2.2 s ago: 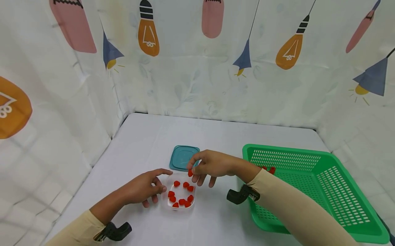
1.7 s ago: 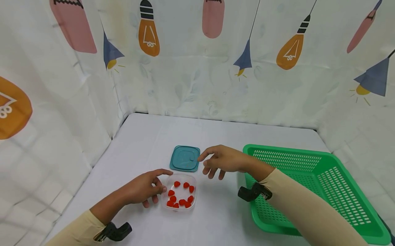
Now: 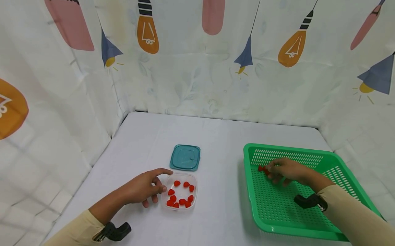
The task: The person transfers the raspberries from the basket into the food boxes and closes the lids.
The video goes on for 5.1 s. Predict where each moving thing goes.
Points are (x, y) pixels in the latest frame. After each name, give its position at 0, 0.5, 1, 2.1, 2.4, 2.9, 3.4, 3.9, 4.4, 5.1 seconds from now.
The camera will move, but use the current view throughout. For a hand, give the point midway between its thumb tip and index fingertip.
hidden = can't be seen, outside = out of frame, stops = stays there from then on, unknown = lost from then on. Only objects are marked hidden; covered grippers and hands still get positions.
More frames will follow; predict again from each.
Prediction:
red raspberry: hidden hidden hidden hidden hidden (266, 176) (262, 166) (256, 156) (242, 154) (214, 160)
right hand: (264, 171) (263, 173) (262, 173) (263, 177) (263, 178) (263, 176) (257, 164) (251, 156) (237, 155) (207, 160)

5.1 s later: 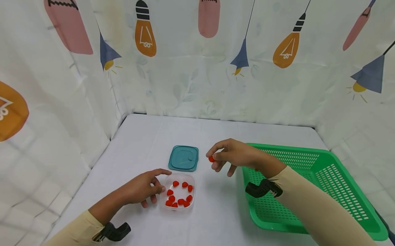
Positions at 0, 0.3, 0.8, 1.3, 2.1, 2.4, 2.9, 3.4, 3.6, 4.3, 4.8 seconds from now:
red raspberry: (212, 159) (200, 166) (186, 176) hidden hidden hidden hidden hidden hidden hidden hidden
right hand: (205, 159) (191, 166) (178, 177) (187, 169) (227, 157) (239, 157) (250, 159) (253, 167) stops

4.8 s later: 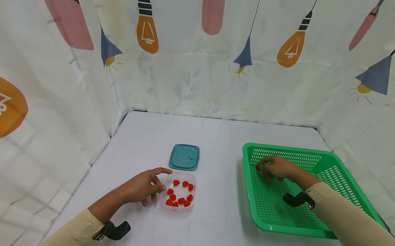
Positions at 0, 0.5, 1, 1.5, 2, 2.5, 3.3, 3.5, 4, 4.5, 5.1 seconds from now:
red raspberry: (258, 167) (259, 170) hidden hidden hidden hidden (252, 154) (247, 153) (225, 156) (201, 167) (178, 190)
right hand: (255, 169) (254, 170) (256, 176) (256, 181) (256, 183) (253, 177) (247, 155) (241, 154) (220, 156) (195, 168) (186, 175)

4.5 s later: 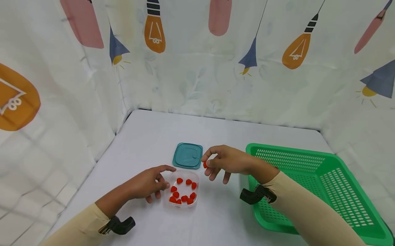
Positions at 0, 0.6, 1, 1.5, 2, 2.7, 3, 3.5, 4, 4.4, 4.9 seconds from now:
red raspberry: (206, 165) (183, 186) stops
right hand: (199, 166) (189, 172) (212, 160) (243, 158) (264, 164) (262, 173) (260, 172) (259, 177) stops

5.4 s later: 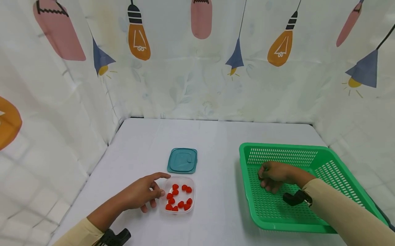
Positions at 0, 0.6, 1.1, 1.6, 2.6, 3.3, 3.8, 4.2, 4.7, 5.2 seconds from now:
red raspberry: hidden hidden (257, 165) (253, 156) (218, 160) (194, 173) (179, 198) stops
right hand: (256, 178) (256, 178) (252, 166) (247, 157) (212, 161) (185, 175) (183, 180) (206, 168) (231, 163) (256, 161)

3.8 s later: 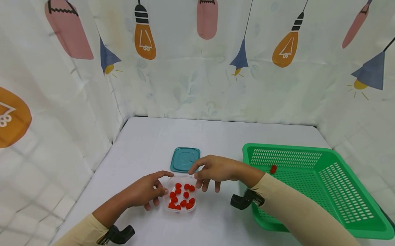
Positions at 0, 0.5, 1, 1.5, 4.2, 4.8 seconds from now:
red raspberry: hidden hidden hidden hidden (256, 157) (235, 158)
right hand: (186, 179) (210, 167) (235, 163) (259, 162) (253, 158) (231, 159)

